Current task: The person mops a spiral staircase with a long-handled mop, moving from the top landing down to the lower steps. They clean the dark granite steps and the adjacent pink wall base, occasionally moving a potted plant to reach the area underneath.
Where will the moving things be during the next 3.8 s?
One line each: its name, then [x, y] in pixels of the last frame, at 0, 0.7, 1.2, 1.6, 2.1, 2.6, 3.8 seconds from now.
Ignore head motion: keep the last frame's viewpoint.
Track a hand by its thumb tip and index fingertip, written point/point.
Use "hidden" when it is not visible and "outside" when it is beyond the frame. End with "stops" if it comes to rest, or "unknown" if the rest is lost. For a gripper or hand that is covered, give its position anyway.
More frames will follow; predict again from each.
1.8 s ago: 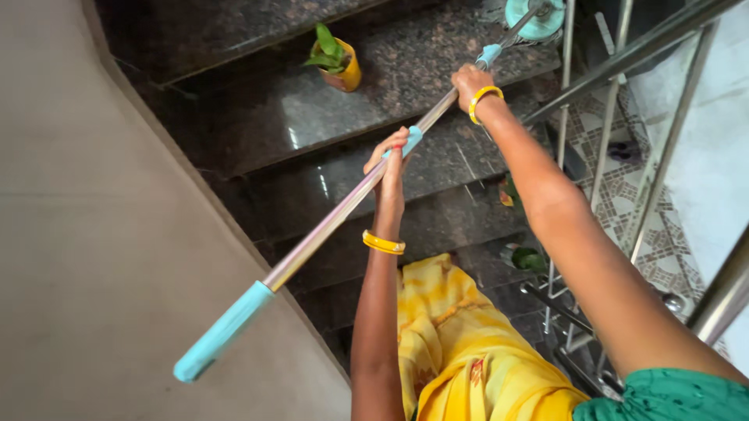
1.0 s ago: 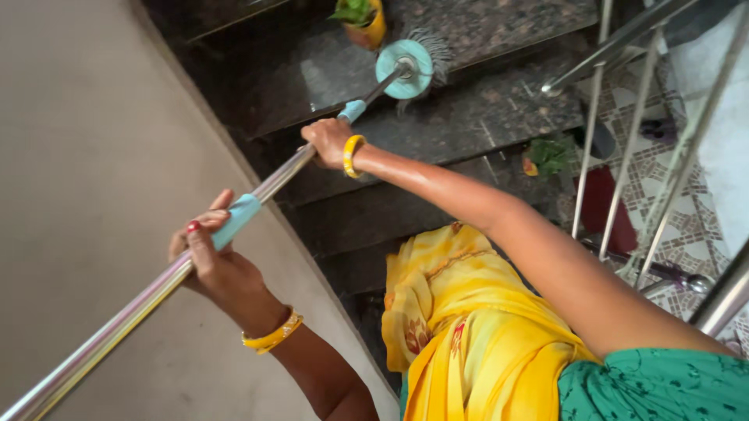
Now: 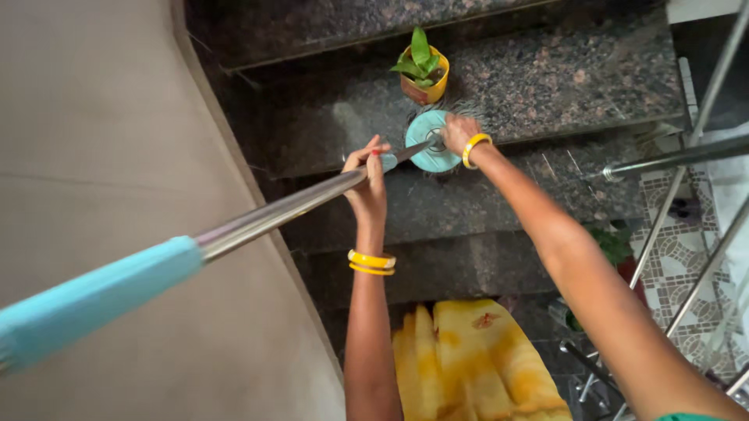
long-handled spin mop with turquoise head: [339, 185] [353, 150] [413, 134] [409, 156] [346, 270] [237, 368] [316, 238]
yellow pot with long upright leaves: [424, 72] [468, 65] [610, 61] [614, 71] stops
left hand: [376, 152]/[380, 148] [377, 120]/[384, 138] [447, 107]/[449, 120] [456, 130]/[446, 113] [278, 339]/[282, 331] outside [271, 294]/[271, 299]
right hand: [441, 131]/[451, 122] [479, 83]/[481, 81] [606, 77]/[625, 76] [509, 150]/[524, 118] [368, 214]/[383, 205] [263, 294]/[258, 292] [347, 192]/[346, 188]

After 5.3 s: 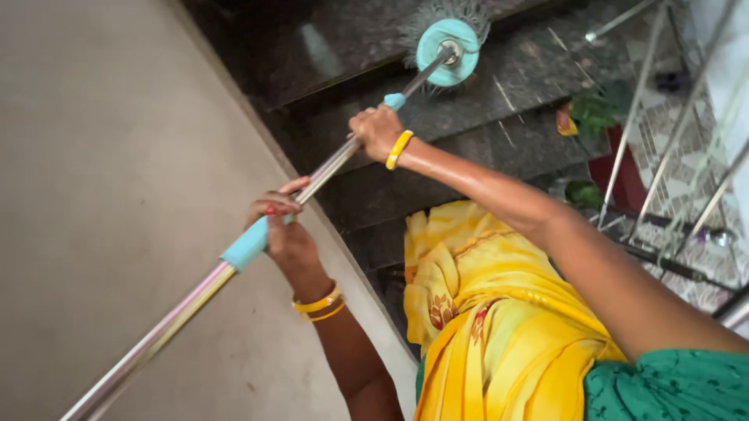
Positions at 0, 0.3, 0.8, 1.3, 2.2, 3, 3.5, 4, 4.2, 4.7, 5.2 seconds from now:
long-handled spin mop with turquoise head: [328, 171] [415, 143] [487, 122] [516, 107] [481, 112] [517, 185] [530, 205] [525, 209] [500, 223] [404, 302] [359, 298]
left hand: [271, 208]/[281, 210] [400, 159]/[404, 162] [496, 134]/[495, 140] [536, 112]/[534, 115] [472, 120]/[472, 122] [520, 222]/[524, 216] [535, 254]/[537, 244] [525, 270]/[531, 268] [500, 288]/[508, 288] [415, 380]/[421, 375] [370, 366]/[374, 363]
right hand: [355, 141]/[360, 133] [433, 123]/[439, 117] [486, 121]/[488, 112] [509, 99]/[516, 96] [485, 99]/[495, 101] [509, 154]/[519, 153] [526, 170]/[524, 160] [515, 166]/[520, 160] [495, 178]/[497, 176] [392, 259]/[390, 253] [351, 253]/[345, 252]

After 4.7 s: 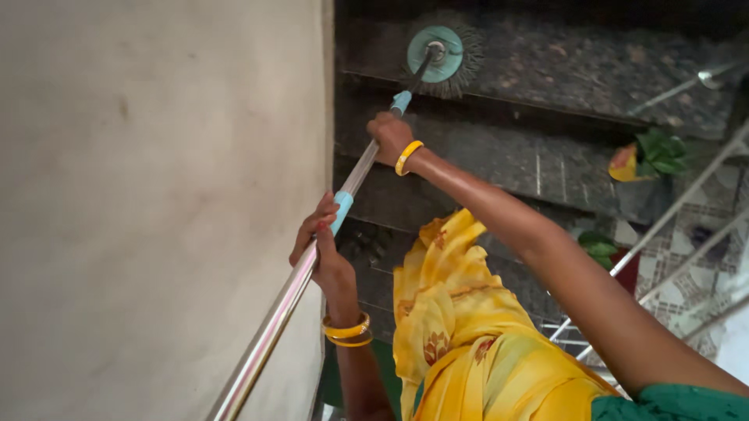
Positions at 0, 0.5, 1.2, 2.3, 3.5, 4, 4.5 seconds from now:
long-handled spin mop with turquoise head: [362, 167] [314, 150] [358, 125] [545, 146] [378, 113] [516, 94] [496, 119]
left hand: [321, 220]/[333, 218] [277, 199]/[284, 196] [315, 162]/[324, 166] [523, 172]/[532, 177] [305, 118]/[312, 127] [470, 82]/[483, 67] [501, 163]/[506, 146]
right hand: [374, 147]/[376, 136] [334, 126]/[328, 119] [381, 109]/[380, 101] [544, 123]/[555, 125] [410, 111]/[413, 101] [535, 96]/[538, 93] [538, 109]/[539, 109]

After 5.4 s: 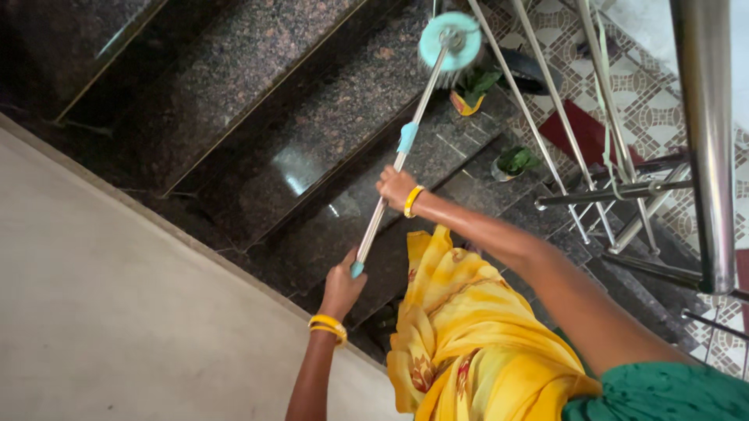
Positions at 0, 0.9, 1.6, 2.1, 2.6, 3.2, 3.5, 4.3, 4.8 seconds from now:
long-handled spin mop with turquoise head: [377, 219] [404, 178] [359, 209] [376, 205] [380, 202] [378, 136] [377, 132] [370, 137] [288, 173]
left hand: [362, 275]/[355, 249] [388, 220]/[384, 196] [345, 262]/[339, 233] [377, 258]/[365, 226] [374, 265]/[364, 239] [366, 207]/[352, 179] [361, 197]/[349, 172] [347, 207]/[337, 185] [255, 222]/[247, 225]
right hand: [387, 197]/[387, 190] [412, 158]/[412, 152] [369, 187]/[364, 174] [366, 196]/[366, 209] [380, 188]/[370, 207] [374, 131]/[364, 153] [375, 124]/[362, 145] [364, 134]/[358, 156] [293, 177]/[299, 172]

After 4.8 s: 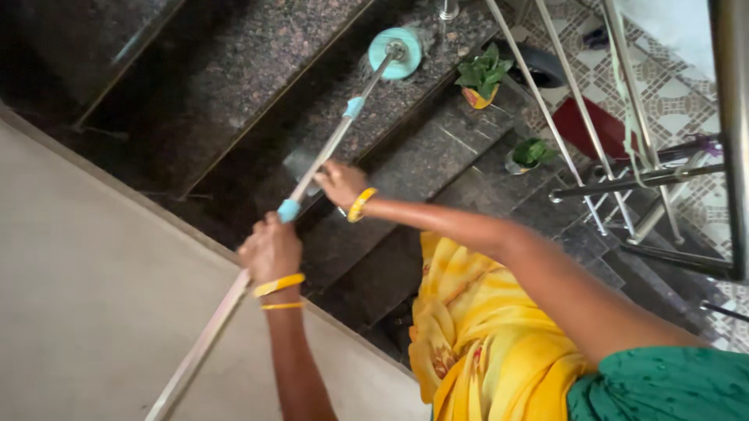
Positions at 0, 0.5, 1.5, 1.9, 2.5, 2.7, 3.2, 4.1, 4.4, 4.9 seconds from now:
long-handled spin mop with turquoise head: [312, 172] [338, 179] [344, 238] [373, 217] [349, 223] [360, 206] [360, 163] [379, 141] [371, 154] [364, 176]
yellow pot with bushy dark green leaves: [482, 78] [482, 78] [482, 78] [482, 78] [482, 78] [482, 78] [482, 78] [487, 98] [487, 107] [434, 39]
left hand: [283, 221]/[275, 224] [307, 228]/[305, 215] [302, 254]/[301, 260] [342, 248]/[347, 247] [301, 236]/[308, 242] [340, 207]/[337, 200] [387, 144]/[390, 147] [396, 122]/[398, 131] [390, 133]/[393, 141] [383, 152]/[387, 158]
right hand: [316, 176]/[321, 171] [353, 158]/[350, 154] [357, 227]/[353, 220] [387, 199]/[387, 196] [365, 209]/[365, 201] [391, 201]/[380, 182] [489, 123]/[488, 127] [500, 99]/[498, 102] [500, 111]/[495, 118] [446, 49]/[441, 51]

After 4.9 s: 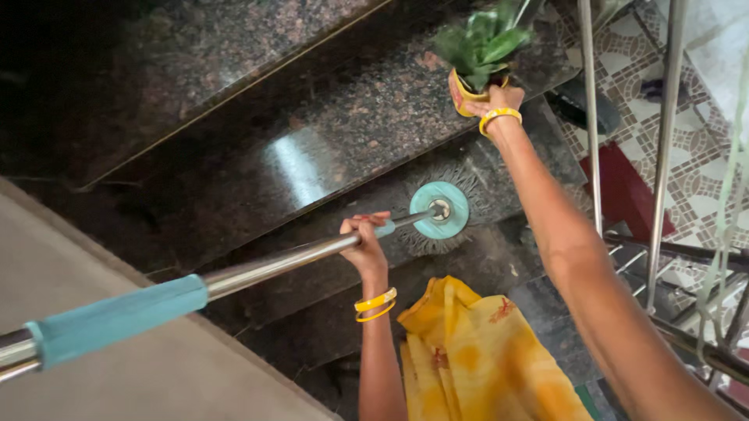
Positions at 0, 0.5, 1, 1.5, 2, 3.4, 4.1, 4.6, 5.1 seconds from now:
long-handled spin mop with turquoise head: [328, 247] [289, 348] [287, 339] [448, 260] [329, 341] [326, 168] [326, 156] [327, 190] [344, 175]
yellow pot with bushy dark green leaves: [479, 64] [473, 132] [473, 132] [473, 132] [473, 132] [475, 69] [547, 159] [530, 146] [545, 140]
left hand: [364, 218]/[366, 228] [217, 401]/[192, 330] outside [352, 355]/[367, 354] outside [372, 160]/[370, 156] [373, 145]/[370, 137] [365, 167]/[360, 158] [388, 165]/[387, 154]
right hand: [490, 82]/[483, 81] [334, 324]/[317, 286] [313, 296]/[310, 291] [449, 233]/[454, 227] [344, 289]/[348, 285] [480, 90]/[474, 98] [559, 176]/[545, 170] [534, 154]/[535, 157] [460, 206]/[459, 203]

